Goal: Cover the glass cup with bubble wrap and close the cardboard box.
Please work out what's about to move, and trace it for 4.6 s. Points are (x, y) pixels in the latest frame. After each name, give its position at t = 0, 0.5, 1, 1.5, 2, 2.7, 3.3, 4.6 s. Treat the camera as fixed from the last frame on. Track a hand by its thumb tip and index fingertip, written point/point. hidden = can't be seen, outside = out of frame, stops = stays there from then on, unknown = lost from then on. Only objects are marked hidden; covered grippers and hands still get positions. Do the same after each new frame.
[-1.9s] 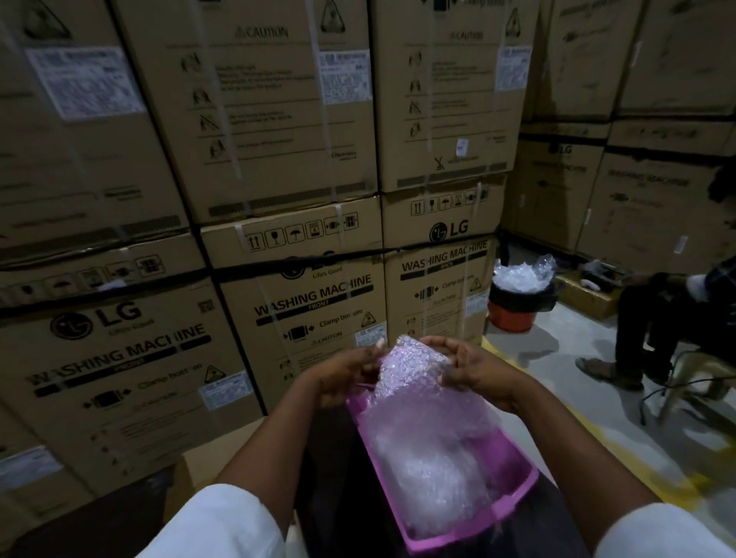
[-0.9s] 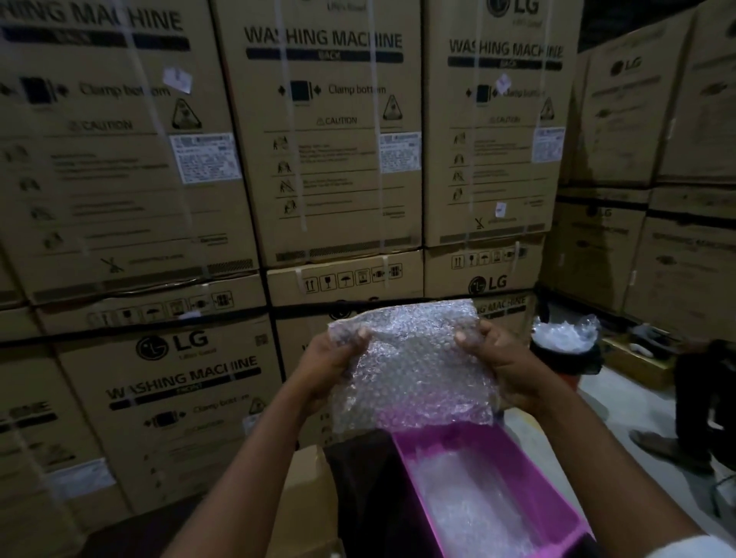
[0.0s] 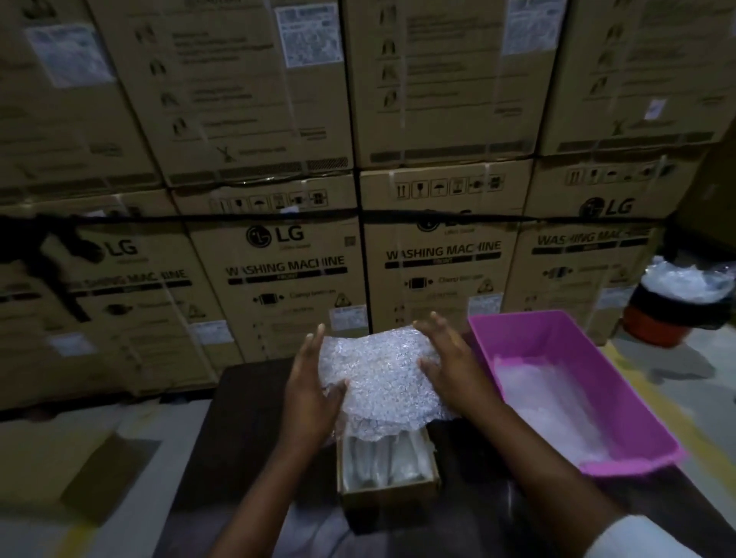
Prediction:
bubble wrap sheet: (382, 380) (384, 456) (390, 461) (387, 457) (391, 463) (397, 460) (394, 452) (388, 463)
left hand: (346, 380)/(326, 326) (349, 455)/(348, 427) (355, 476)/(357, 454) (375, 463)/(376, 435) (377, 475)/(379, 435) (379, 475)/(388, 434) (362, 475)/(362, 422) (357, 477)/(379, 429)
right hand: (421, 358)/(413, 323) (417, 432)/(407, 410) (421, 441)/(416, 428) (401, 470)/(386, 434) (418, 471)/(395, 427) (422, 480)/(390, 429) (433, 461)/(401, 408) (424, 470)/(382, 424)

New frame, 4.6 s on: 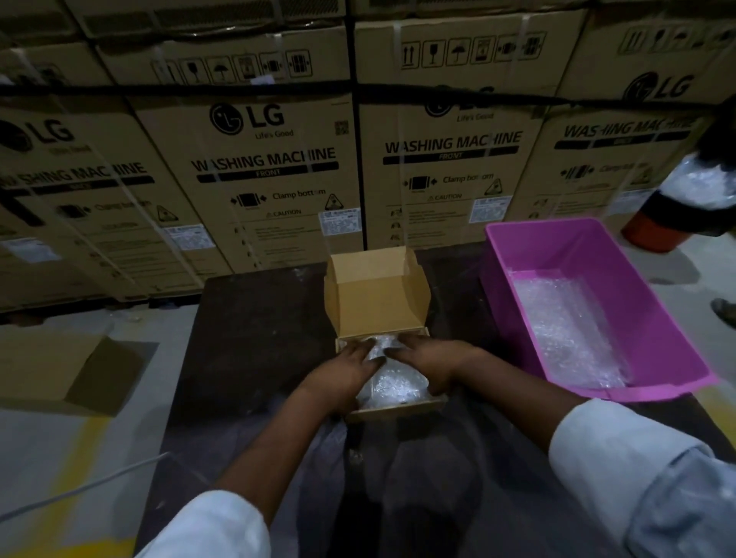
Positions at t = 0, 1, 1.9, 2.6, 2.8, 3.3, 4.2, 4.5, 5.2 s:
bubble wrap sheet: (391, 380) (392, 376) (407, 360) stops
bubble wrap sheet: (567, 331) (567, 331) (567, 331) (552, 340) (550, 341) (550, 340) (591, 316) (622, 313) (676, 293)
left hand: (359, 396)/(382, 349) (359, 389)/(377, 338) (544, 295)/(545, 281) (530, 321)/(533, 314) (543, 309)/(533, 297) (543, 302)/(538, 298) (598, 273)/(589, 243) (595, 252)/(589, 236) (619, 189)/(604, 189)
right hand: (429, 388)/(385, 343) (427, 384)/(399, 343) (599, 279)/(595, 260) (579, 339)/(571, 323) (568, 317)/(569, 308) (565, 315)/(561, 307) (610, 281)/(625, 266) (637, 267)/(655, 257) outside/(723, 213)

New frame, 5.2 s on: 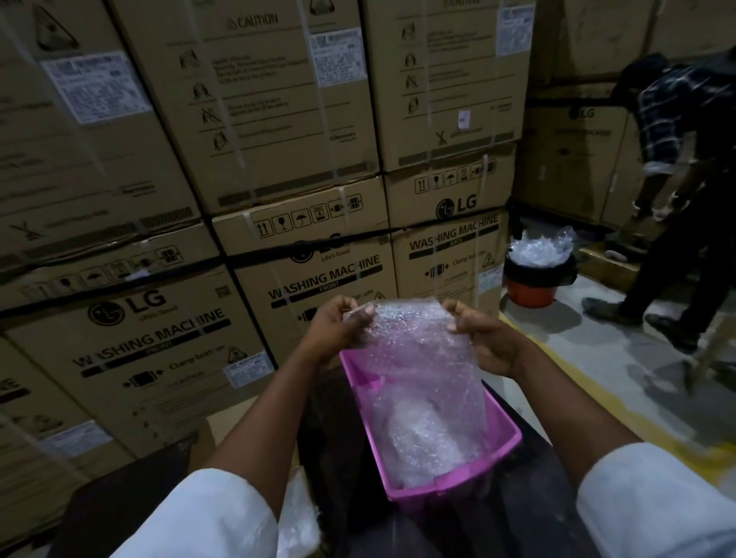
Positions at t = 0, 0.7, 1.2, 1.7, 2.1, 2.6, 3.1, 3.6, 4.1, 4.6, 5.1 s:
bubble wrap sheet: (423, 380) (360, 343) (410, 338) (394, 333) (384, 310) (368, 294) (308, 254) (216, 431) (212, 517) (246, 536) (257, 533)
left hand: (371, 311)/(362, 314) (387, 261)/(384, 265) (315, 292)/(377, 316) (337, 293)/(302, 267) (317, 292)/(316, 260) (280, 270)/(283, 242) (210, 218)/(207, 214) (135, 389)/(158, 377) (166, 551)/(163, 535) outside/(192, 526) outside/(258, 515)
right hand: (445, 328)/(438, 310) (414, 351)/(405, 339) (437, 282)/(442, 277) (449, 306)/(464, 249) (458, 244)/(449, 244) (441, 242)/(437, 217) (428, 187)/(429, 174) (314, 354)/(306, 360) (283, 466)/(278, 453) (292, 506)/(308, 465) (289, 520)/(273, 491)

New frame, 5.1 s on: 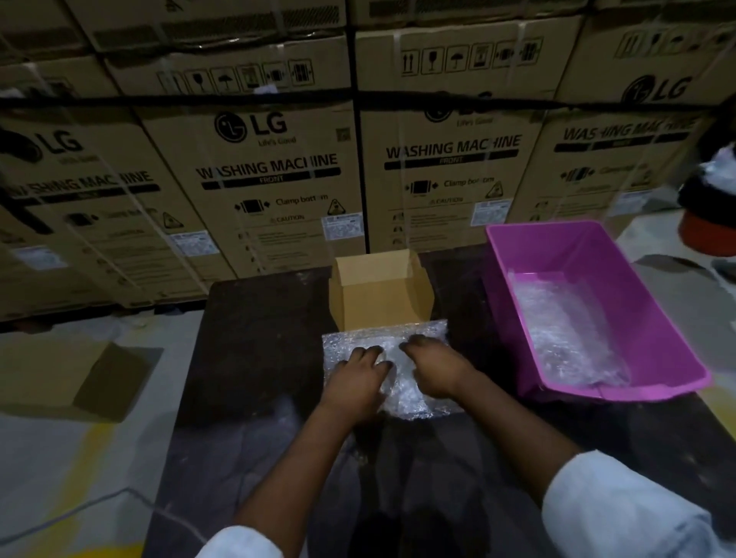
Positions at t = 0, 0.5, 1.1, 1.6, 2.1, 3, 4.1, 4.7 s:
left hand: (382, 389)/(390, 356) (383, 391)/(387, 348) (380, 388)/(384, 351) (348, 416)/(357, 384) (360, 398)/(373, 353) (362, 392)/(376, 347) (384, 399)/(383, 336) (324, 300)/(310, 296)
right hand: (417, 370)/(400, 342) (413, 366)/(398, 343) (433, 380)/(410, 350) (437, 373)/(418, 353) (436, 362)/(409, 336) (436, 384)/(400, 336) (426, 391)/(397, 336) (430, 281)/(433, 275)

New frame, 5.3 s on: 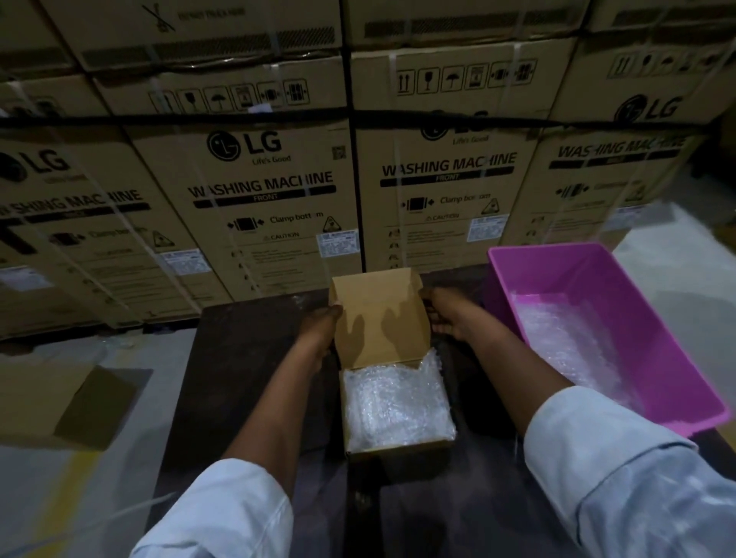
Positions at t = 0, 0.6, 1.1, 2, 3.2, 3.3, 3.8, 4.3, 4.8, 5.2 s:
small cardboard box with hinged lid: (389, 362) (389, 363) (388, 364) (390, 374) (399, 425) stops
left hand: (340, 303)/(347, 312) (347, 355)/(347, 350) (350, 384)/(347, 382) (303, 311)/(345, 326) (353, 428)/(344, 417) (353, 431)/(344, 422) (352, 453)/(344, 446) (354, 464)/(348, 451) (354, 464)/(347, 448) (356, 462)/(330, 420)
right hand: (418, 295)/(413, 298) (434, 353)/(431, 356) (424, 371)/(433, 358) (439, 291)/(433, 312) (434, 398)/(439, 389) (435, 400)/(441, 397) (448, 420)/(453, 417) (447, 441)/(450, 425) (443, 447)/(450, 423) (445, 449)/(447, 382)

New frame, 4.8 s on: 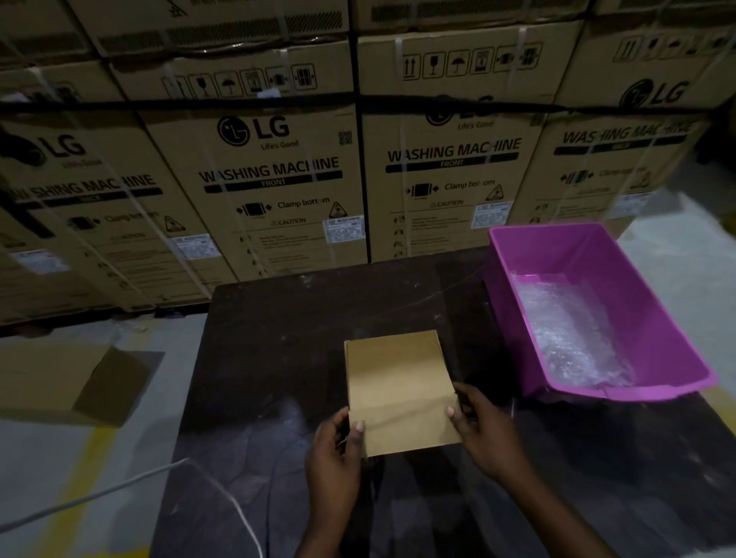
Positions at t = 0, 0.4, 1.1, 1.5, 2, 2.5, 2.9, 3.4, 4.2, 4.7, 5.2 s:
small cardboard box with hinged lid: (401, 391) (402, 390) (402, 389) (402, 390) (405, 388) (403, 394) (404, 391) (401, 388) (400, 383) (399, 377) (396, 372)
left hand: (359, 423)/(352, 409) (361, 422)/(337, 385) (360, 421)/(357, 407) (360, 420)/(356, 418) (354, 407)/(360, 420) (360, 417)/(350, 412) (368, 431)/(352, 413) (368, 436)/(353, 401) (367, 438)/(359, 391) (361, 441)/(360, 406) (366, 438)/(374, 401)
right hand: (442, 409)/(449, 388) (444, 411)/(447, 352) (441, 404)/(443, 399) (439, 407)/(443, 395) (439, 383)/(449, 405) (438, 394)/(459, 413) (445, 417)/(459, 391) (449, 419)/(452, 368) (448, 418)/(443, 366) (449, 409)/(441, 366) (454, 405)/(431, 370)

